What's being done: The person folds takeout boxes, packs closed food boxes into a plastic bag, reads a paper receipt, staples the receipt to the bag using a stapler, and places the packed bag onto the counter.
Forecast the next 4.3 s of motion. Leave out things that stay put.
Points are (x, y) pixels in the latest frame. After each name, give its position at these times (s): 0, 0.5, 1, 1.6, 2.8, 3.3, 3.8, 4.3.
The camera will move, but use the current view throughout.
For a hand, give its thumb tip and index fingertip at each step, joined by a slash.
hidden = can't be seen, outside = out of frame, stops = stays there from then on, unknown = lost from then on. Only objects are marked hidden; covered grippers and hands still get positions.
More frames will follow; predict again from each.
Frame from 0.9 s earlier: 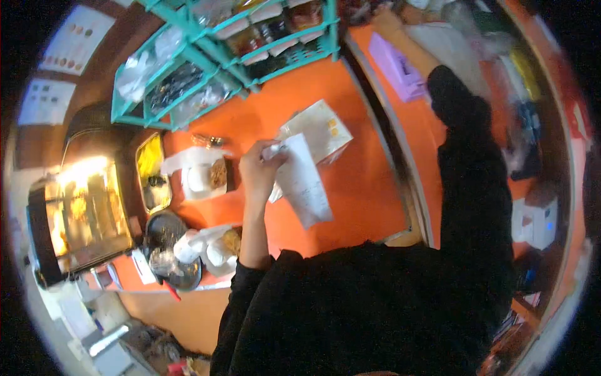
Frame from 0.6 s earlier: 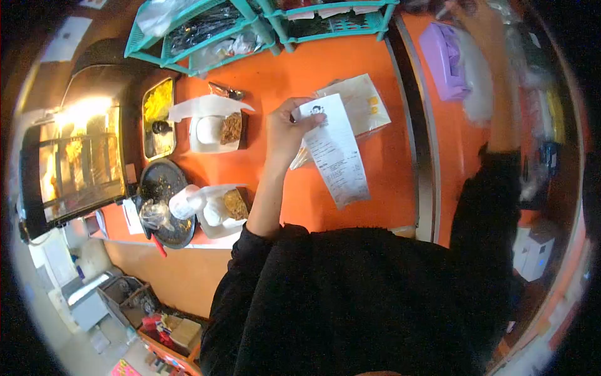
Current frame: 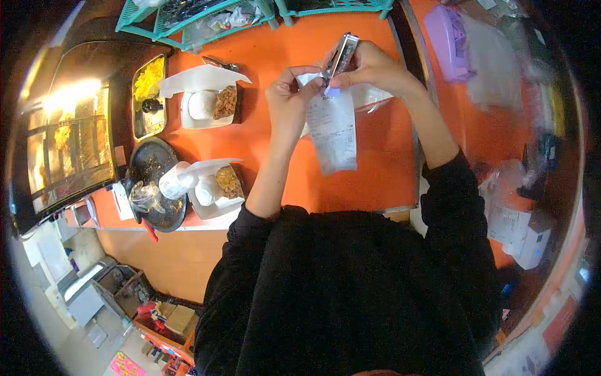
white paper receipt: (332, 125) (330, 115) (336, 112) (316, 102) hidden hidden hidden hidden
plastic bag packed with food boxes: (359, 98) (357, 102) (359, 102) (329, 85) (554, 312) hidden hidden hidden
metal and purple stapler: (341, 60) (339, 67) (349, 60) (477, 122) stops
open takeout box of rice and chicken with paper slip: (216, 188) (216, 188) (216, 188) (216, 188) (216, 188) (216, 188) (216, 188) (235, 162)
left hand: (322, 83)/(317, 74) (320, 82)/(310, 74) (321, 81)/(311, 72) (278, 126)/(286, 117) unknown
right hand: (334, 85)/(329, 66) (331, 89)/(326, 72) (347, 82)/(346, 61) (423, 91)/(421, 89) (544, 322)/(549, 314) (557, 259)/(563, 257) (332, 174)/(328, 155) (288, 148)/(290, 146)

